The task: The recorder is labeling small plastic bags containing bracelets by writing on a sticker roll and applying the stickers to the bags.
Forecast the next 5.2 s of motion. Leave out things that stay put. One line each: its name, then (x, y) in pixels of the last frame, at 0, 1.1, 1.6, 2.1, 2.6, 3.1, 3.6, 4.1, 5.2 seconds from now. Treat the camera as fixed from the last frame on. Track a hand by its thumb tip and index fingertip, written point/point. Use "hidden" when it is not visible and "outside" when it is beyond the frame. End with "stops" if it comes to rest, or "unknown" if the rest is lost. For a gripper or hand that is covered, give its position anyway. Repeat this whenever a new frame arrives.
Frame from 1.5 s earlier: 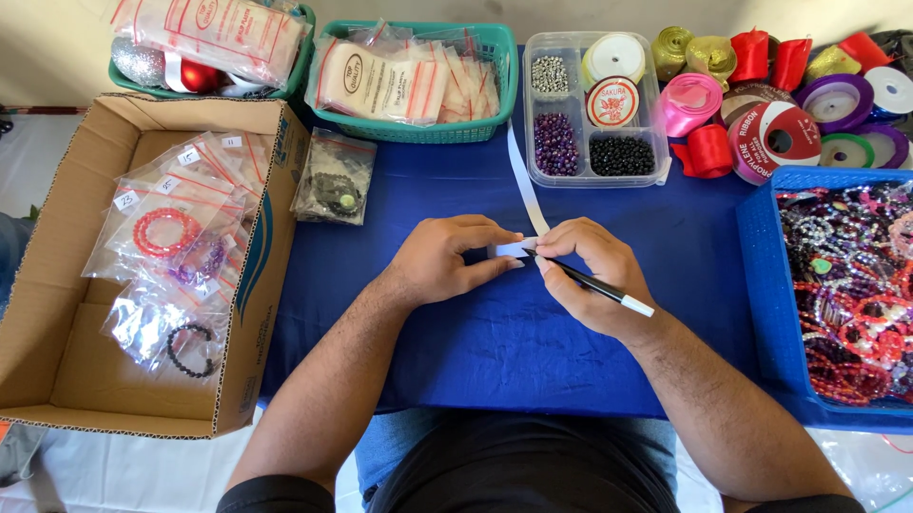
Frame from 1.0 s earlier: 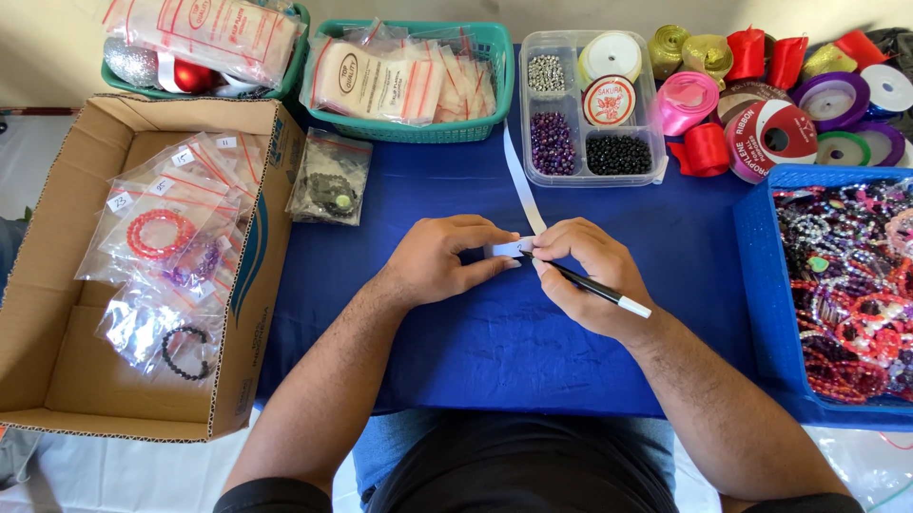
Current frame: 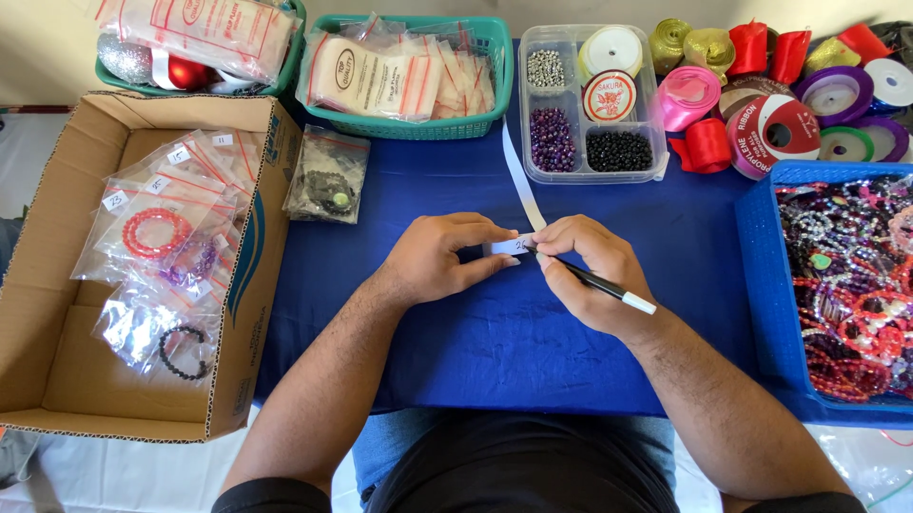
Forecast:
white sticker roll: (502, 249) (499, 234) (504, 233) (503, 230) (504, 228) (487, 207) stops
black pen with white end: (593, 282) (634, 206) stops
plastic bag with black and green bracelet: (327, 175) (327, 175) (327, 175) (327, 175) (327, 175) (327, 175) (327, 175) (341, 166) (501, 283)
small white sticker numbered 26: (518, 247) (515, 230) (517, 239) (521, 228) (521, 232) (538, 213) (541, 211) (537, 218) (514, 245)
left hand: (508, 267)/(515, 236) (502, 255)/(501, 226) (499, 264)/(503, 232) (499, 259)/(504, 228) (502, 254)/(508, 223) (490, 241)/(490, 214) (433, 192)/(417, 173) (376, 157)/(365, 160) (498, 250)/(512, 251)
right hand: (545, 259)/(550, 253) (578, 218)/(590, 202) (511, 248)/(530, 222) (514, 240)/(528, 219) (518, 239)/(532, 231) (555, 220)/(546, 214) (561, 220)/(551, 213) (550, 231)/(548, 221) (523, 247)/(526, 242)

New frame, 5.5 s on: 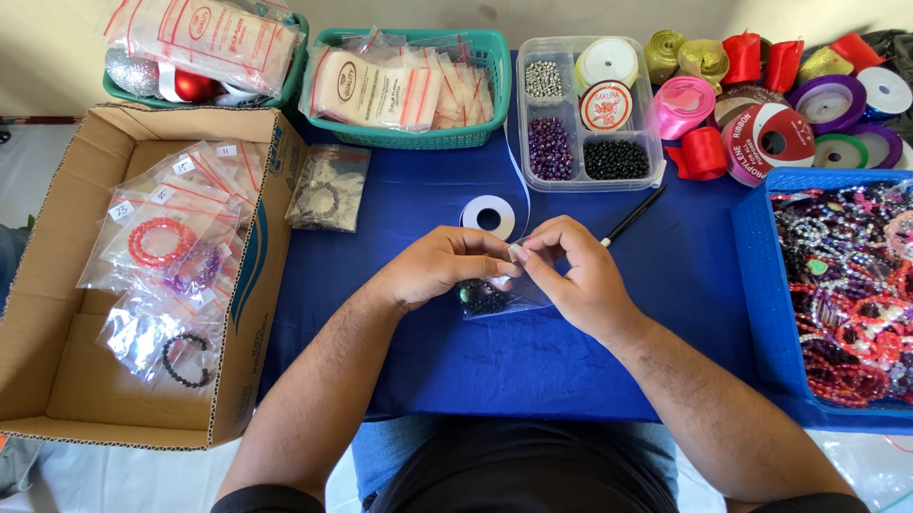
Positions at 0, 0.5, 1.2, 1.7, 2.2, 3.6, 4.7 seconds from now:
white sticker roll: (488, 218) (488, 218) (488, 218) (488, 218) (488, 218) (514, 249) (510, 248)
black pen with white end: (632, 215) (632, 215) (632, 215) (632, 215) (638, 219) (560, 218) (576, 233)
plastic bag with black and green bracelet: (502, 286) (506, 285) (318, 263) (184, 255) (187, 242) stops
small white sticker numbered 26: (514, 254) (518, 255) (309, 220) hidden hidden (171, 210) (171, 210)
left hand: (502, 267)/(518, 260) (505, 264)/(512, 266) (303, 231)/(316, 216) (162, 224)/(135, 204) (477, 230)/(466, 199) (510, 267)/(518, 239) (510, 266)/(510, 240)
right hand: (523, 255)/(529, 250) (533, 250)/(544, 233) (556, 234)/(564, 222) (548, 236)/(552, 227) (617, 200)/(634, 206) (537, 263)/(534, 232) (552, 268)/(553, 222)

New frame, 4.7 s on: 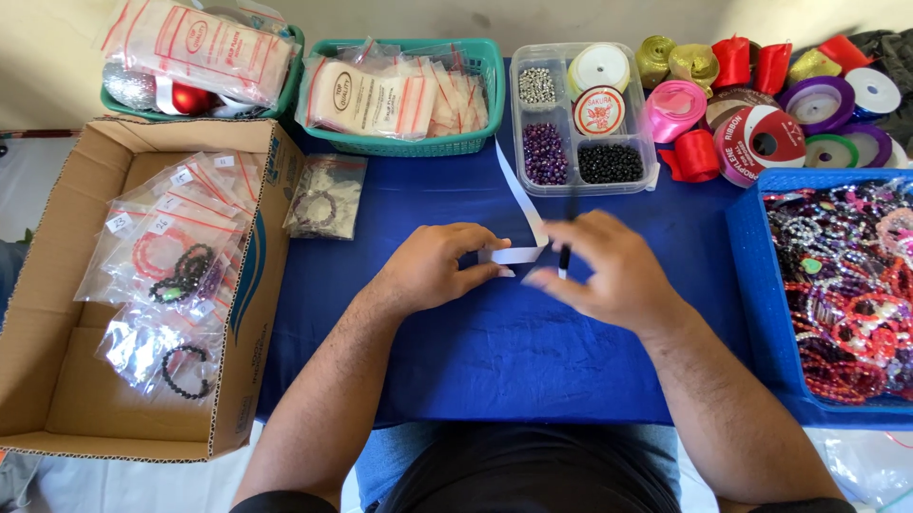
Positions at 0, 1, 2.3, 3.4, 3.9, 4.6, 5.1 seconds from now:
black pen with white end: (566, 242) (591, 295) (583, 298) (590, 292) (607, 290) (628, 261) (626, 227)
right hand: (544, 276)/(543, 231) (542, 279)/(539, 266) (535, 278)/(540, 269) (542, 275)/(546, 269) (552, 259)/(555, 254) (643, 235)/(647, 198) (516, 261)/(533, 236)

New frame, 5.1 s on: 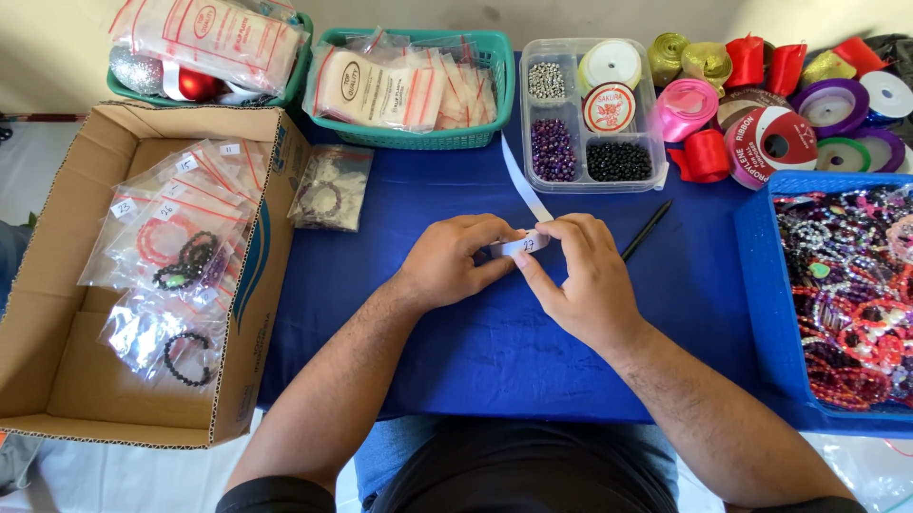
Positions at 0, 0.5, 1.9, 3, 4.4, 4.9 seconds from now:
white sticker roll: (506, 248) (505, 245) (490, 208) (485, 217) stops
plastic bag with purple bracelet: (331, 188) (331, 188) (331, 188) (348, 173) (509, 286) (513, 282)
small white sticker numbered 27: (528, 244) (527, 240) (554, 217) (536, 218) (525, 250) (529, 251)
left hand: (515, 264)/(516, 239) (517, 260)/(516, 236) (497, 240)/(491, 216) (369, 182)/(351, 175) (511, 262)/(521, 257) (512, 258)/(518, 259)
right hand: (525, 254)/(542, 229) (525, 252)/(537, 225) (547, 233)/(558, 216) (533, 250)/(546, 219) (530, 255)/(541, 246) (548, 243)/(554, 225)

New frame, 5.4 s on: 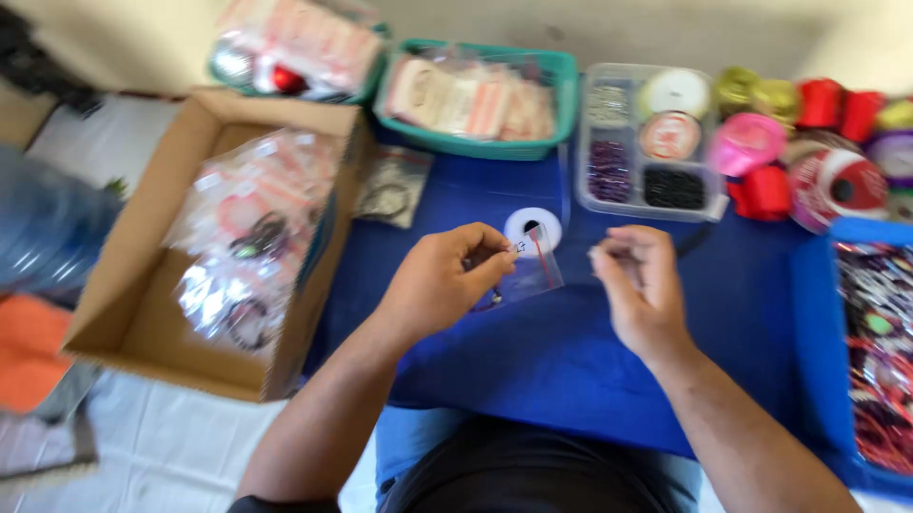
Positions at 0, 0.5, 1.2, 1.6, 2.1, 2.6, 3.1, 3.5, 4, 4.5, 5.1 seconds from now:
white sticker roll: (532, 231) (532, 231) (532, 231) (541, 228) (557, 245) (558, 228) (560, 262) (558, 260) (556, 261) (556, 265) (547, 268)
black pen with white end: (688, 245) (688, 245) (676, 254) (684, 270) (677, 274) (708, 243) (618, 245) (617, 245) (626, 259) (667, 301) (637, 308)
plastic bag with purple bracelet: (514, 272) (218, 262) (242, 235) stops
small white sticker numbered 27: (518, 248) hidden hidden (240, 202) stops
left hand: (506, 262)/(505, 259) (217, 222)/(206, 219) (525, 255)/(530, 206) (530, 262)/(539, 229) (544, 267)/(550, 243) (549, 246)/(549, 222) (552, 275)/(562, 254) (555, 280)/(562, 253) (551, 278)/(553, 252) (551, 283)/(555, 257) (546, 285)/(555, 262)
right hand: (600, 260)/(616, 235) (593, 257)/(609, 237) (659, 238)/(675, 249) (685, 255)/(709, 264) (663, 253)/(686, 268) (689, 242)/(686, 222) (583, 279)/(589, 240) (583, 275)/(588, 249) (595, 278)/(602, 246) (640, 277)/(621, 264) (593, 289)/(596, 278)

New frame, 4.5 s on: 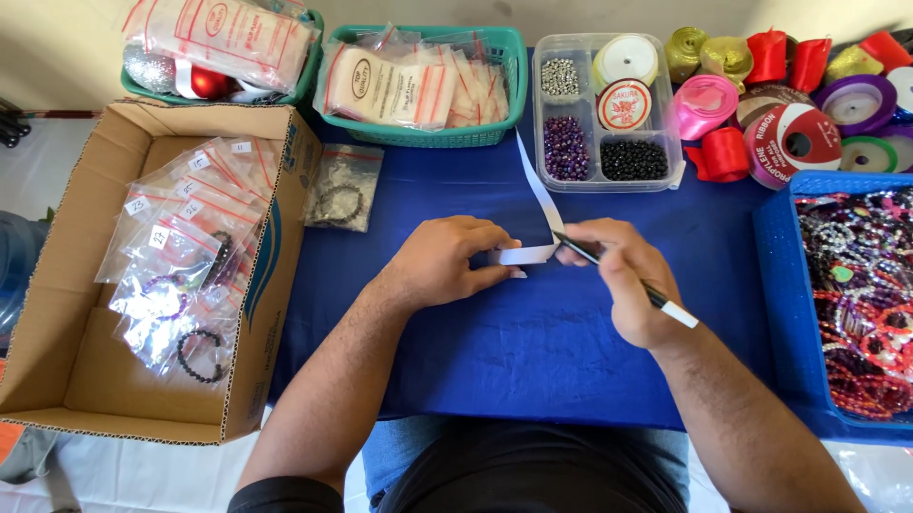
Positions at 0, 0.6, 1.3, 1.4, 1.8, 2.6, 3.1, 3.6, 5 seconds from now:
black pen with white end: (626, 281) (596, 293) (591, 297) (591, 298) (598, 292) (612, 295) (646, 231) (654, 223) (654, 223)
right hand: (599, 258)/(578, 247) (552, 277)/(554, 267) (546, 278)/(550, 269) (544, 281)/(549, 271) (554, 274)/(556, 266) (562, 263)/(565, 254) (671, 225)/(677, 196) (558, 246)/(572, 228) (532, 251)/(545, 238)

